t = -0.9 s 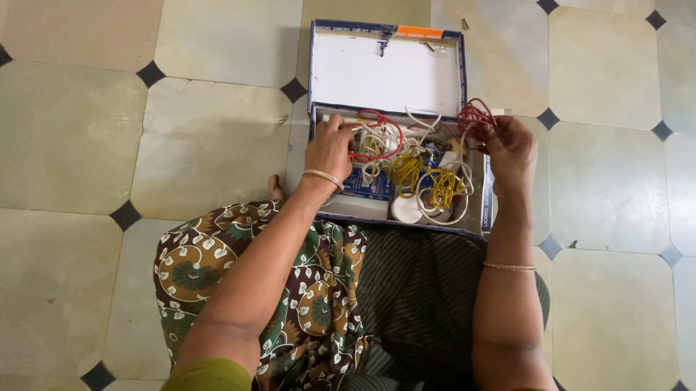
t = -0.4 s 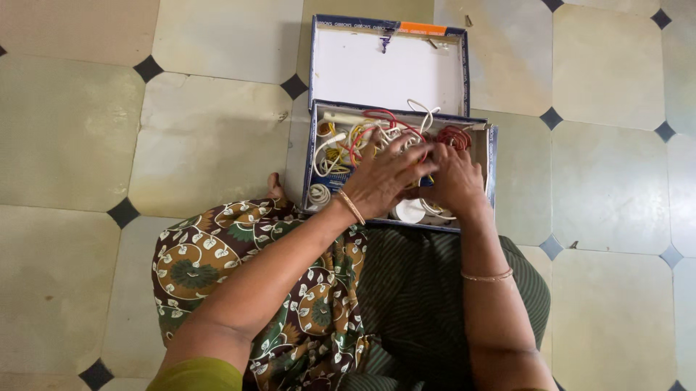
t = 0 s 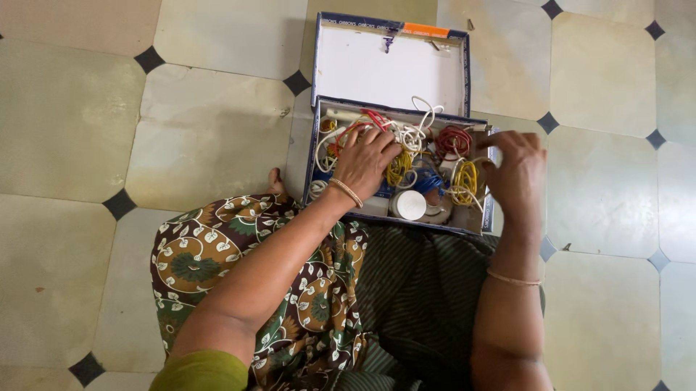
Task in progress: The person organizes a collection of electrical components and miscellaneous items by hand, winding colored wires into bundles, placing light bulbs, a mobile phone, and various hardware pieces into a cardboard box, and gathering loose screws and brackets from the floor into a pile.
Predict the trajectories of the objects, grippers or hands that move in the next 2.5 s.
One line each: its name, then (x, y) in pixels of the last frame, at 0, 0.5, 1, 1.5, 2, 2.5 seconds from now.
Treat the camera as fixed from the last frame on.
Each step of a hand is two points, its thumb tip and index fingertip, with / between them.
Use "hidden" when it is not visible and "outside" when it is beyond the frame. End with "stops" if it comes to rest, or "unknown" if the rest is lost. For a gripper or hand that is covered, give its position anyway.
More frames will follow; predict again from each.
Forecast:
yellow wire bundle with white loop: (465, 182) (452, 186) (439, 189) (440, 183) (455, 187) hidden
tangle of white, red and yellow wires: (381, 137) (383, 134) (379, 133) (361, 133) (367, 139) (367, 139)
cardboard box with hinged lid: (400, 166) (400, 166) (400, 166) (400, 166) (399, 157) (384, 158)
left hand: (379, 159)/(397, 147) (380, 162)/(391, 138) (380, 165)/(391, 137) (391, 180)/(406, 148) (442, 210)/(461, 182) (473, 219)/(487, 163)
right hand: (485, 164)/(483, 146) (438, 195)/(428, 173) (430, 186)/(425, 165) (507, 146)/(525, 125) (499, 163)/(508, 151) (482, 184)/(500, 167)

